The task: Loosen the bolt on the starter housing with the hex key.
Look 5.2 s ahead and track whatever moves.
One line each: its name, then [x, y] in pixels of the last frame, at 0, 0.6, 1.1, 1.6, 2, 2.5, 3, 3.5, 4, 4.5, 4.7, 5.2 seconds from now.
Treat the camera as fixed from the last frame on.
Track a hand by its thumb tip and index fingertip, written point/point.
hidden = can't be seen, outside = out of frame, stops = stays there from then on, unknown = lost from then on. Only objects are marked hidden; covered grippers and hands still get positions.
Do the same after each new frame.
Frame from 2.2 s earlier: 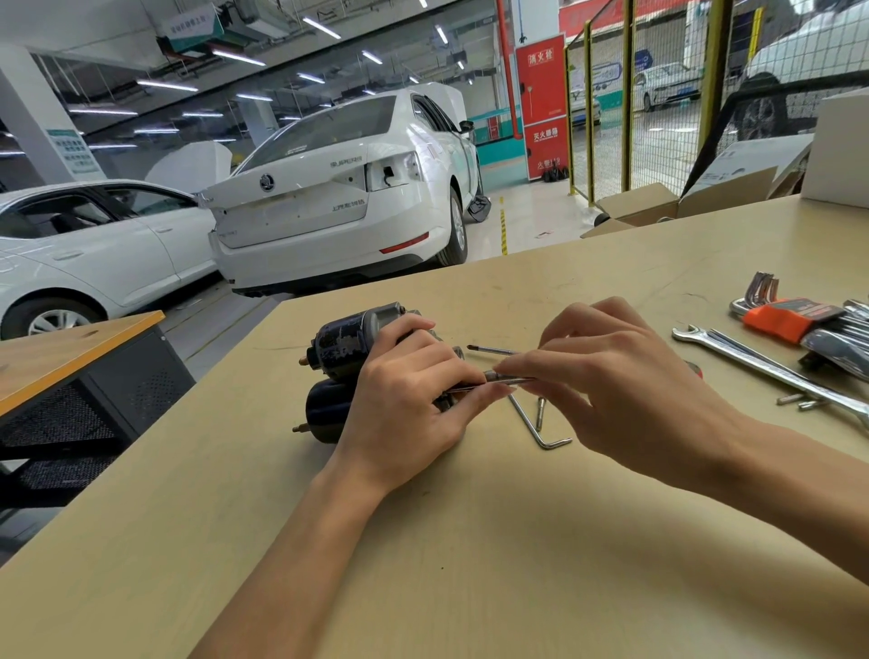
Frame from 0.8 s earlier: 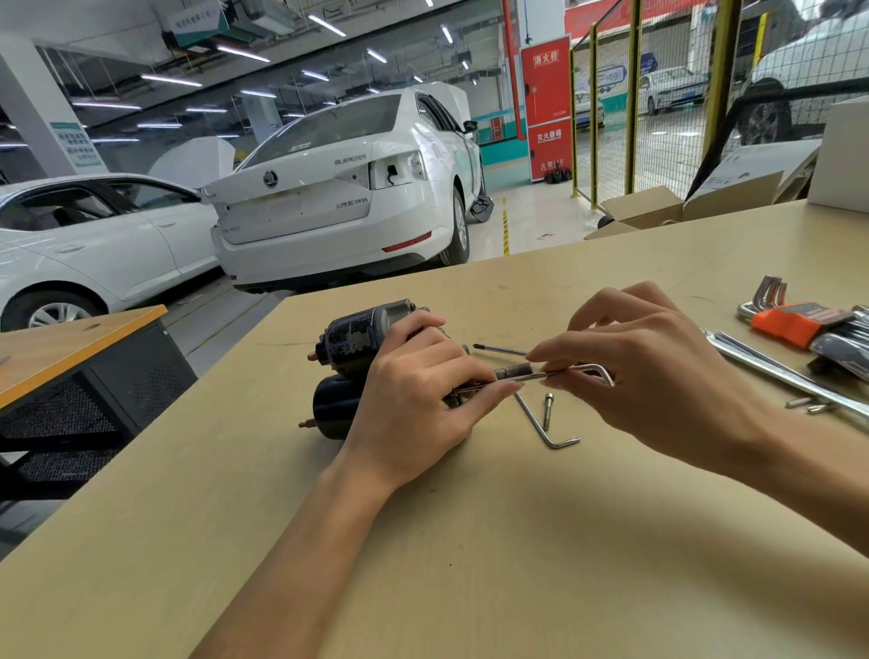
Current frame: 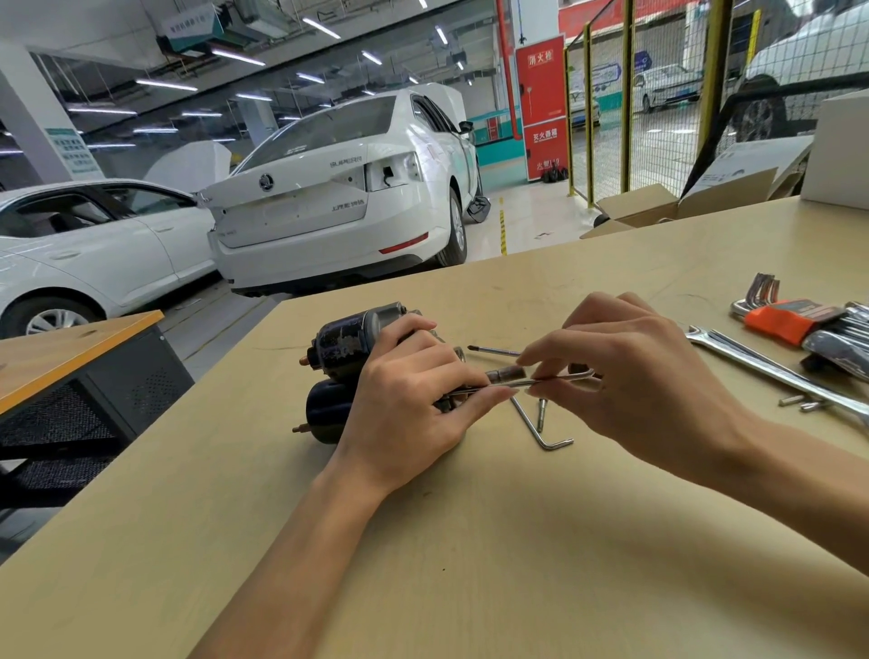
right hand: [537, 399]/[529, 367] [530, 393]/[513, 380] [530, 400]/[525, 381] [525, 388]/[507, 366] [528, 398]/[514, 368] [525, 397]/[527, 369] [525, 398]/[509, 371] [524, 402]/[518, 366] [524, 398]/[504, 375] [528, 399]/[520, 362] [529, 403]/[520, 364] [527, 395]/[513, 362]

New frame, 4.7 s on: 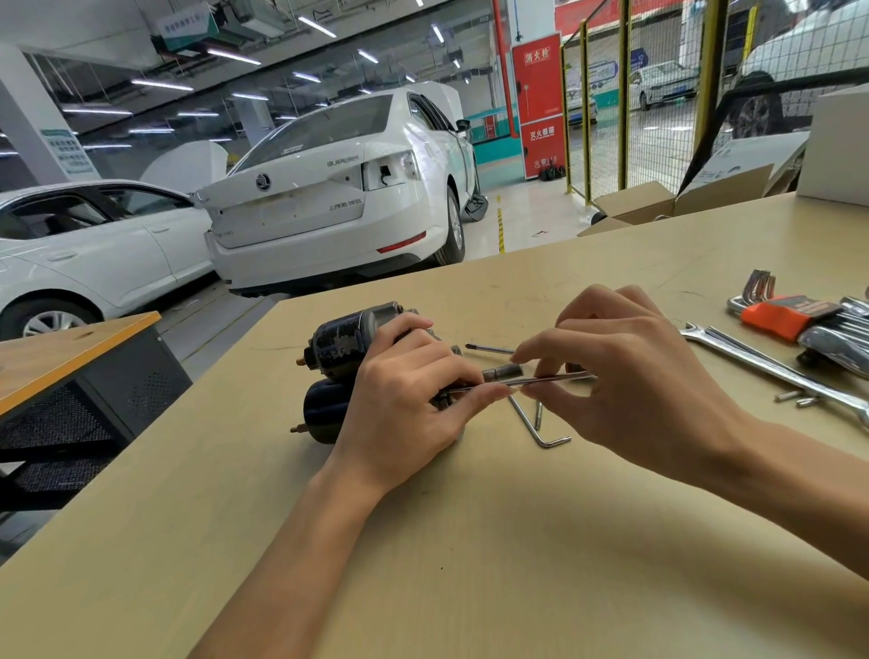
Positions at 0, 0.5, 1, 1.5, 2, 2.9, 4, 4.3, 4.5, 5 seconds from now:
larger silver hex key: [530, 379] [526, 380] [527, 383] [512, 383] [525, 378] [513, 380] [493, 412] [467, 434] [460, 435] [514, 356]
dark steel bolt: hidden hidden hidden hidden hidden hidden hidden [453, 395] [444, 391] [487, 387]
left hand: [503, 379]/[477, 377] [501, 378]/[472, 377] [500, 377]/[475, 377] [500, 377]/[475, 375] [499, 379]/[477, 377] [499, 377]/[479, 371] [462, 421]/[418, 313] [463, 421]/[421, 312] [463, 415]/[422, 311] [461, 396]/[414, 308]
right hand: [526, 401]/[517, 363] [524, 393]/[510, 361] [526, 405]/[520, 372] [524, 397]/[505, 387] [522, 397]/[515, 376] [529, 396]/[496, 375] [476, 411]/[482, 386] [447, 405]/[454, 391] [447, 391]/[454, 388] [516, 338]/[524, 353]

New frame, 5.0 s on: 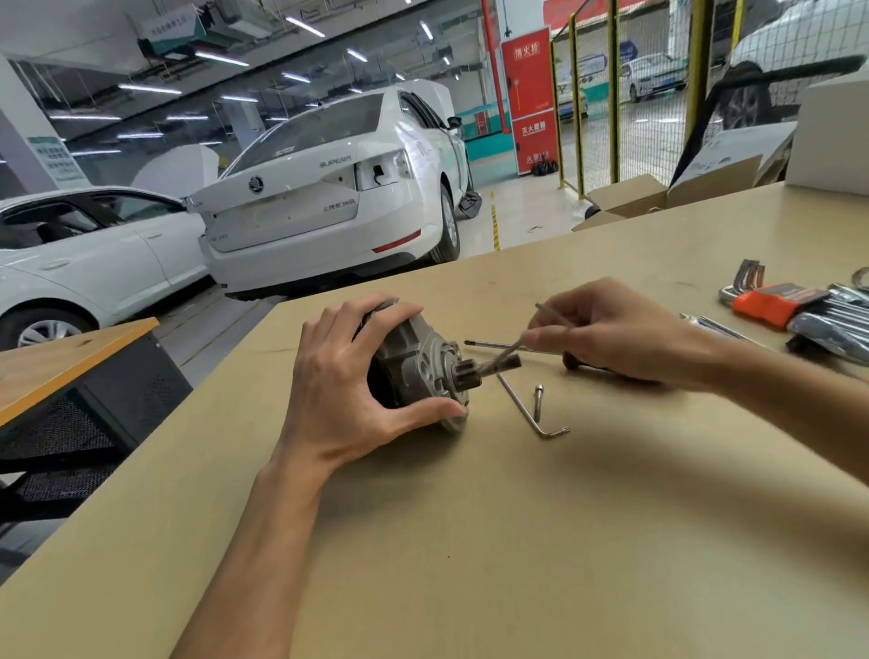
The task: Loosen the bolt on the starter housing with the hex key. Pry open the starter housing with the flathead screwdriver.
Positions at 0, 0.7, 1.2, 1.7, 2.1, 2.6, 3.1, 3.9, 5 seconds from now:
black and silver starter motor: [402, 370] [394, 386] stops
larger silver hex key: [513, 349] [568, 353] [557, 331] [573, 352] [587, 370] [605, 395] stops
thinner silver hex key: [523, 409] [523, 409] [523, 409] [523, 409] [536, 401] [490, 274] [396, 271] [399, 279] [420, 333]
dark steel bolt: [487, 381] [548, 375] [555, 381] stops
left hand: [463, 390]/[413, 306] [342, 317]/[370, 328] [343, 322]/[370, 334] [341, 323]/[368, 337] [341, 324]/[368, 337] [343, 322]/[371, 333] [345, 317]/[369, 333] [354, 317]/[380, 329] [355, 313]/[379, 330]
right hand: [515, 333]/[523, 347] [543, 380]/[565, 364] [531, 340]/[570, 356] [504, 410]/[542, 401] [540, 416]/[581, 409] [488, 303]/[498, 329] [404, 297]/[403, 323] [405, 305]/[409, 336] [446, 341]/[434, 330]

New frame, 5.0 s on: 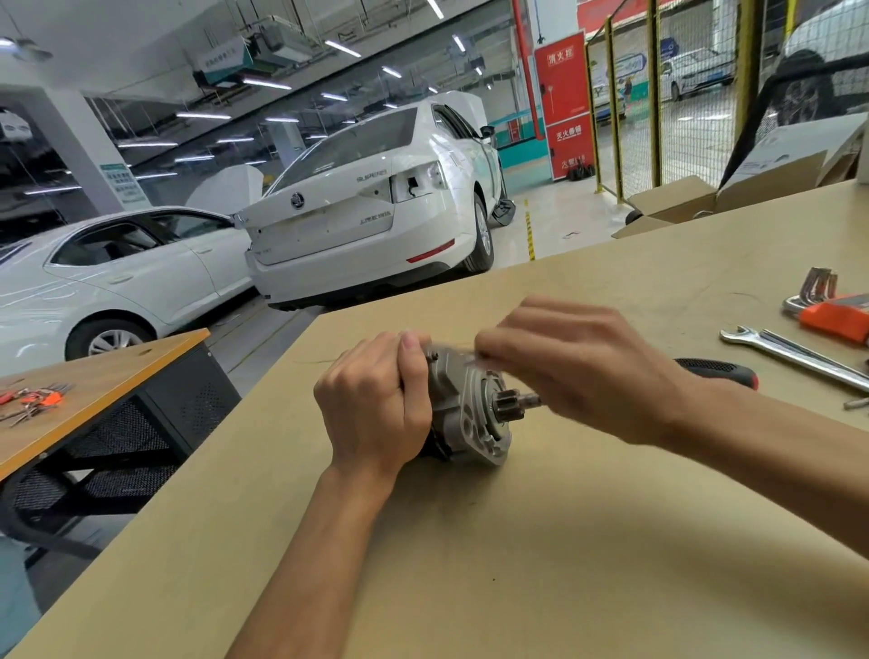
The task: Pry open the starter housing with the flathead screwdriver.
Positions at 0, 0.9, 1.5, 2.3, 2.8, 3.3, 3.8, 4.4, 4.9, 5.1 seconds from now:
thinner silver hex key: [468, 356] [495, 342] [499, 334] [512, 328] [505, 327] [510, 325] [511, 302] [508, 323] [496, 331] [494, 331]
left hand: [398, 330]/[419, 345] [396, 333]/[420, 348] [462, 334]/[453, 337] [467, 335]/[453, 342] [475, 321]/[445, 350] [478, 326]/[457, 342] [471, 325]/[453, 346] [493, 373]/[453, 322] [468, 359]/[427, 376] [466, 358]/[425, 377]
right hand: [489, 359]/[476, 347] [547, 343]/[525, 336] [517, 326]/[520, 319] [536, 289]/[581, 328] [536, 309]/[549, 329] [534, 278]/[544, 350] [516, 348]/[515, 388] [542, 287]/[555, 342] stops

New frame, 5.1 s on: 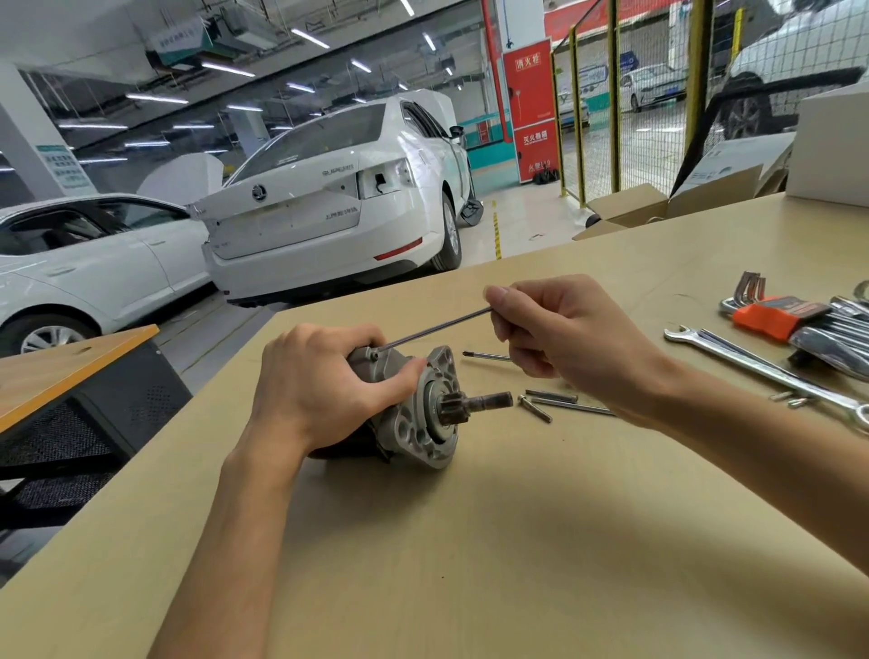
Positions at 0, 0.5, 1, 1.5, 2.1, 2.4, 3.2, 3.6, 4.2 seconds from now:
thinner silver hex key: [439, 327] [438, 329] [436, 332] [447, 326] [443, 329] [450, 324] [462, 330] [454, 335] [449, 334]
left hand: [419, 355]/[379, 375] [417, 355]/[377, 373] [417, 355]/[380, 376] [429, 346]/[397, 358] [418, 332]/[414, 328] [429, 328]/[421, 335] [429, 332]/[418, 342] [435, 331]/[425, 327] [434, 332]/[431, 314]
right hand: [487, 286]/[504, 344] [484, 284]/[498, 345] [480, 297]/[489, 350] [493, 305]/[491, 335] [482, 306]/[477, 324] [481, 298]/[479, 328] [491, 315]/[528, 326] [489, 318]/[501, 356] [481, 317]/[489, 330]

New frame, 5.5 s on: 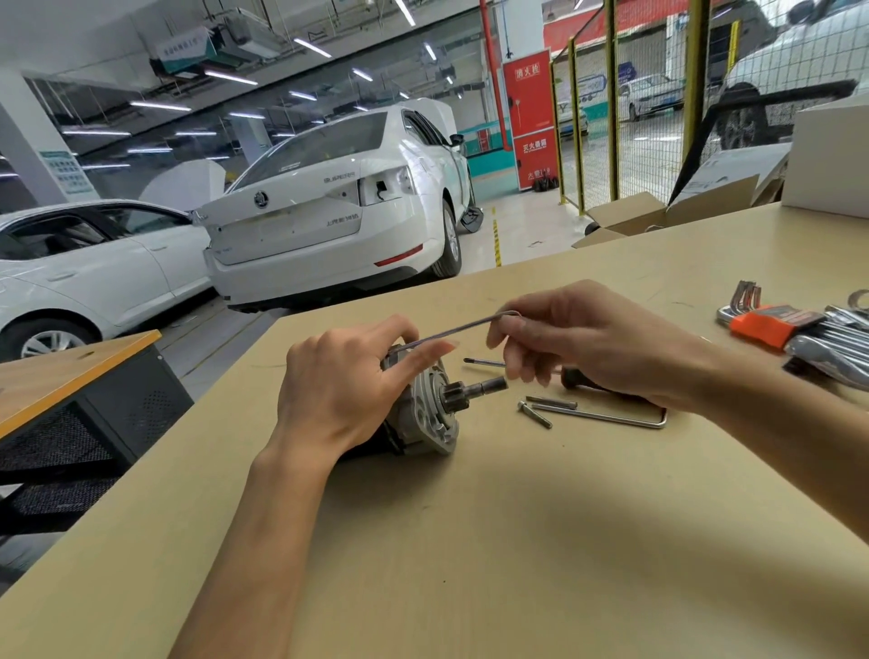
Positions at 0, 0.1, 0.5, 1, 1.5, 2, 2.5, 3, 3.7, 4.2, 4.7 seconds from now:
right hand: [504, 324]/[490, 351] [505, 318]/[490, 341] [486, 300]/[474, 317] [485, 290]/[491, 349] [490, 323]/[514, 358] [479, 315]/[495, 359] [497, 268]/[498, 367] [490, 316]/[495, 342] [489, 295]/[491, 352] [490, 326]/[526, 343] [492, 314]/[514, 351]

